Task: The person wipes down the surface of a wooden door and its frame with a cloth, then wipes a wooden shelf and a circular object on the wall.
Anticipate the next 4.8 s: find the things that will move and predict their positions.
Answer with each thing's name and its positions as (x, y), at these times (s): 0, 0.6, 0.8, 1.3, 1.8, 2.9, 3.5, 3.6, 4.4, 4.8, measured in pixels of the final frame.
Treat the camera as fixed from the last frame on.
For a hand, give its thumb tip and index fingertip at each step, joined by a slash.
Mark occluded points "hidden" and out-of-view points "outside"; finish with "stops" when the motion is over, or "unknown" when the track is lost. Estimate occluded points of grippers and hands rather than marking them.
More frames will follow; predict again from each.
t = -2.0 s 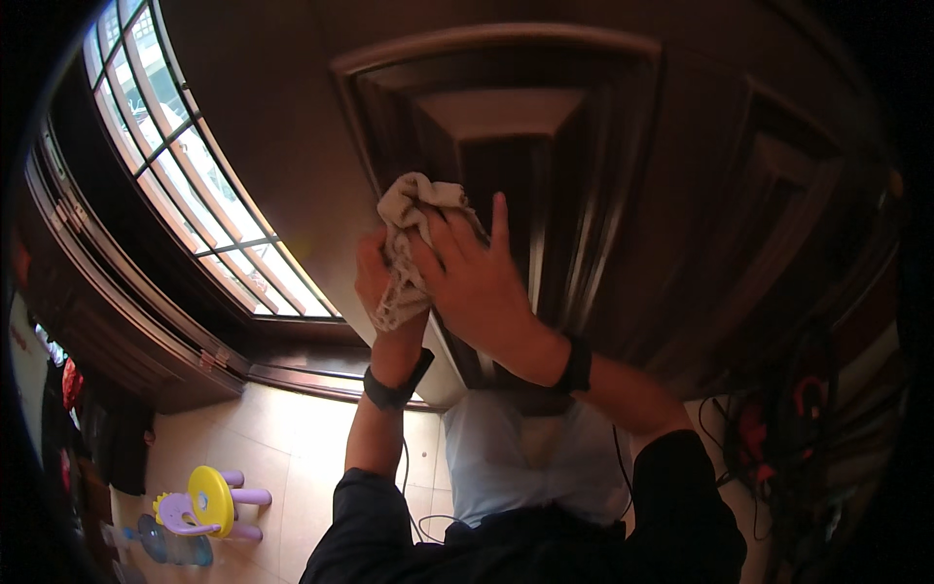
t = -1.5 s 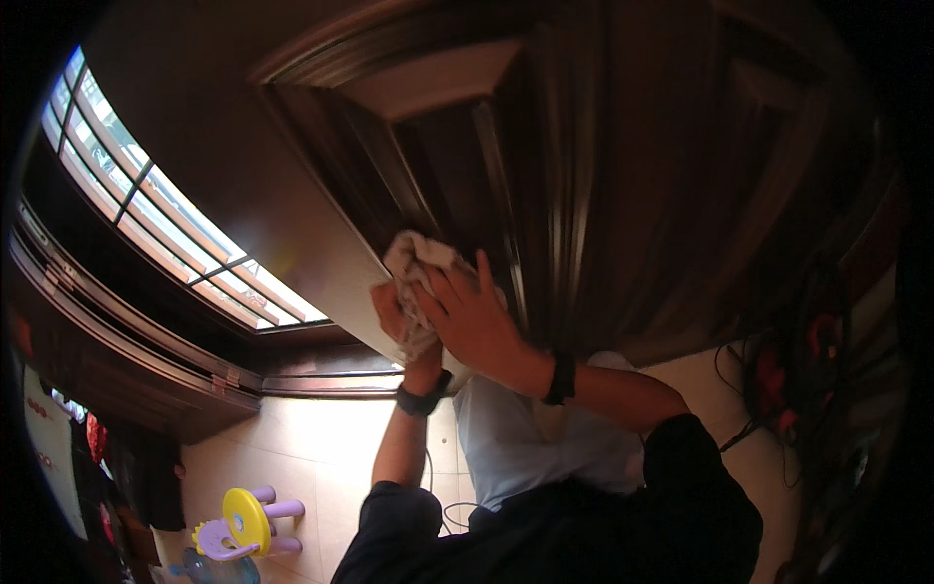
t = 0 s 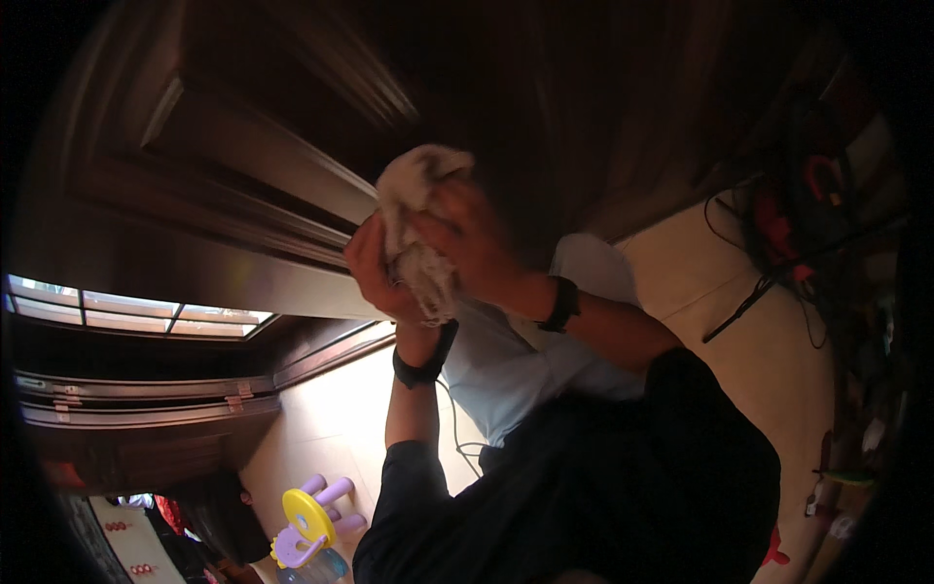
light grey cloth: (416, 219) (679, 29) (727, 78) (608, 46) hidden (681, 121) (595, 103) (595, 139) (594, 225) (619, 219)
left hand: (427, 233)/(374, 220) (662, 62)/outside (717, 95)/(734, 44) (588, 113)/(582, 20) unknown
right hand: (426, 246)/(406, 219) (665, 45)/(668, 5) (702, 97)/(721, 61) (582, 77)/(583, 33) outside (616, 127)/(645, 84) (586, 117)/(600, 84) (583, 152)/(591, 121) (591, 246)/(588, 221) (616, 250)/(622, 223)

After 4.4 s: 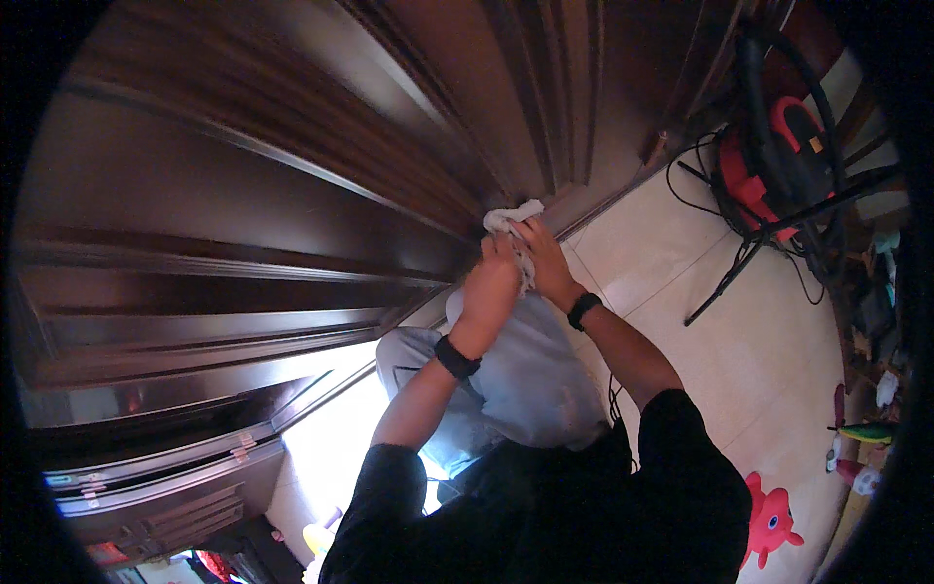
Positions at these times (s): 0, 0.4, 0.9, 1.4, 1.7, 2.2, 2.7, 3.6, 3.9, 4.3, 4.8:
light grey cloth: (514, 231) (548, 212) (576, 191) (593, 62) (444, 102) (313, 243) (380, 264) (285, 219) (96, 199) hidden hidden
left hand: (510, 270)/(501, 235) (545, 251)/(544, 231) (569, 226)/(563, 189) (586, 153)/(575, 74) (465, 214)/(405, 132) (354, 318)/(291, 281) (388, 324)/(349, 291) (300, 309)/(240, 266) (120, 345)/(67, 268) unknown
right hand: (517, 252)/(508, 226) (551, 247)/(552, 215) (561, 226)/(569, 189) (581, 95)/(576, 54) (458, 140)/(412, 99) (349, 287)/(307, 269) (403, 298)/(372, 279) (326, 275)/(282, 246) (154, 265)/(99, 219) unknown

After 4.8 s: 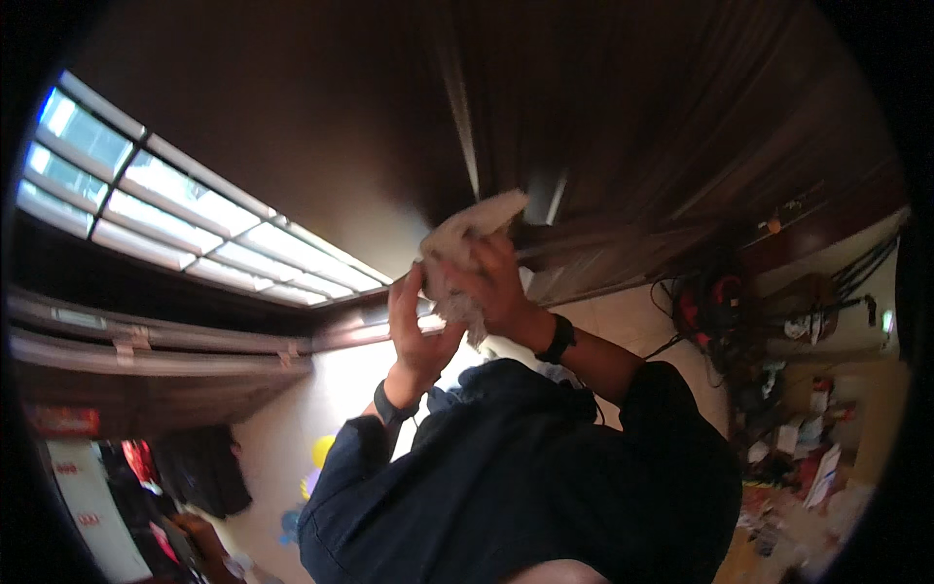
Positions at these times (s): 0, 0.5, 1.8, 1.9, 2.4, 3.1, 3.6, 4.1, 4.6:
light grey cloth: (457, 251) (337, 249) (353, 364) (362, 390) (489, 491) (624, 573) (646, 577) outside (751, 504)
dark brown panelled wooden door: (569, 146) (530, 153) (570, 274) (582, 273) (697, 270) (764, 436) (754, 432) (763, 454) (770, 416)
left hand: (456, 308)/(418, 269) (346, 287)/(308, 239) (393, 422)/(370, 385) (397, 430)/(377, 394) (461, 480)/(458, 457) (590, 581)/outside outside outside/(694, 572) (721, 509)/(755, 474)
right hand: (437, 304)/(434, 271) (336, 304)/(309, 284) (363, 420)/(347, 408) (372, 437)/(357, 433) (443, 498)/(445, 523) (583, 565)/(619, 569) (633, 538)/(655, 542) (657, 575)/(682, 570) (722, 490)/(745, 497)

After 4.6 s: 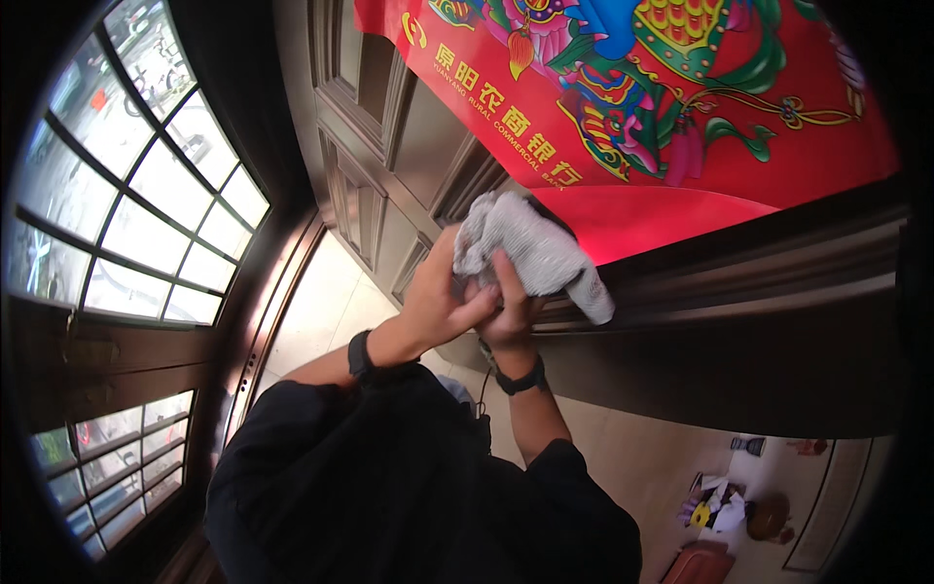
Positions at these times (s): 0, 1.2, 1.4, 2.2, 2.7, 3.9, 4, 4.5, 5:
light grey cloth: (525, 251) (503, 257) (530, 264) (588, 292) (669, 330) (608, 334) (607, 333) (512, 264) (490, 174)
left hand: (496, 291)/(484, 227) (479, 265)/(479, 237) (498, 278)/(502, 241) (559, 314)/(581, 275) (644, 357)/(675, 323) (582, 348)/(588, 320) (576, 346)/(579, 318) (482, 274)/(485, 246) (449, 209)/(459, 155)
right hand: (471, 276)/(495, 257) (469, 279)/(466, 251) (487, 276)/(500, 256) (540, 301)/(579, 287) (649, 321)/(674, 335) (569, 341)/(600, 333) (564, 339)/(591, 330) (482, 279)/(498, 256) (444, 190)/(476, 171)

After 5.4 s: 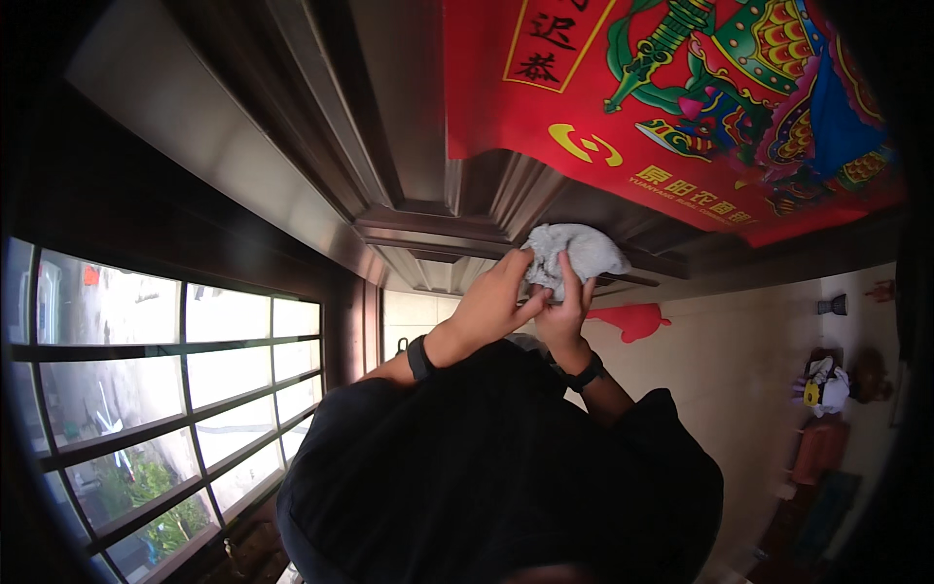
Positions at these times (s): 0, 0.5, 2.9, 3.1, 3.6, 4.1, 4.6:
light grey cloth: (572, 255) (502, 207) (460, 234) (512, 251) (484, 260) (515, 275) (559, 272)
left hand: (547, 300)/(536, 256) (488, 263)/(462, 217) (446, 253)/(430, 236) (495, 270)/(476, 250) (466, 277)/(448, 258) (501, 297)/(486, 279) (549, 298)/(531, 271)
right hand: (538, 281)/(563, 253) (472, 254)/(481, 209) (451, 275)/(444, 239) (495, 285)/(493, 253) (465, 283)/(464, 260) (496, 302)/(508, 269) (545, 298)/(558, 266)

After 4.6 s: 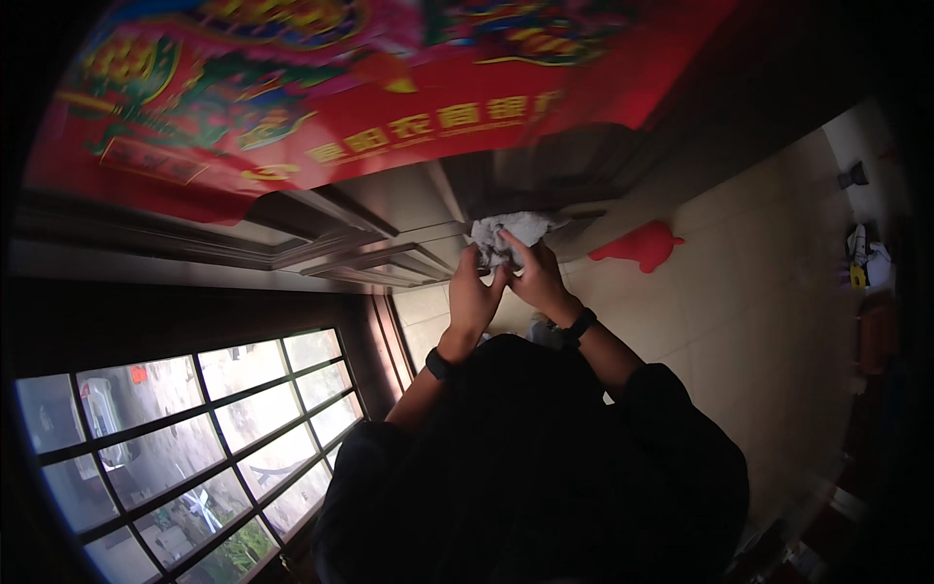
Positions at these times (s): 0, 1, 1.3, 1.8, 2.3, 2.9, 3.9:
light grey cloth: (506, 237) (610, 209) (632, 221) (646, 188) (608, 227) (561, 231) (427, 528)
left hand: (504, 267)/(477, 246) (610, 265)/(593, 223) (633, 260)/(618, 222) (649, 255)/(625, 200) (612, 260)/(591, 236) (582, 268)/(553, 248) (443, 523)/(419, 522)
right hand: (503, 267)/(500, 232) (584, 245)/(602, 206) (602, 238)/(629, 216) (621, 223)/(649, 182) (589, 253)/(605, 224) (564, 257)/(560, 224) (453, 525)/(393, 527)

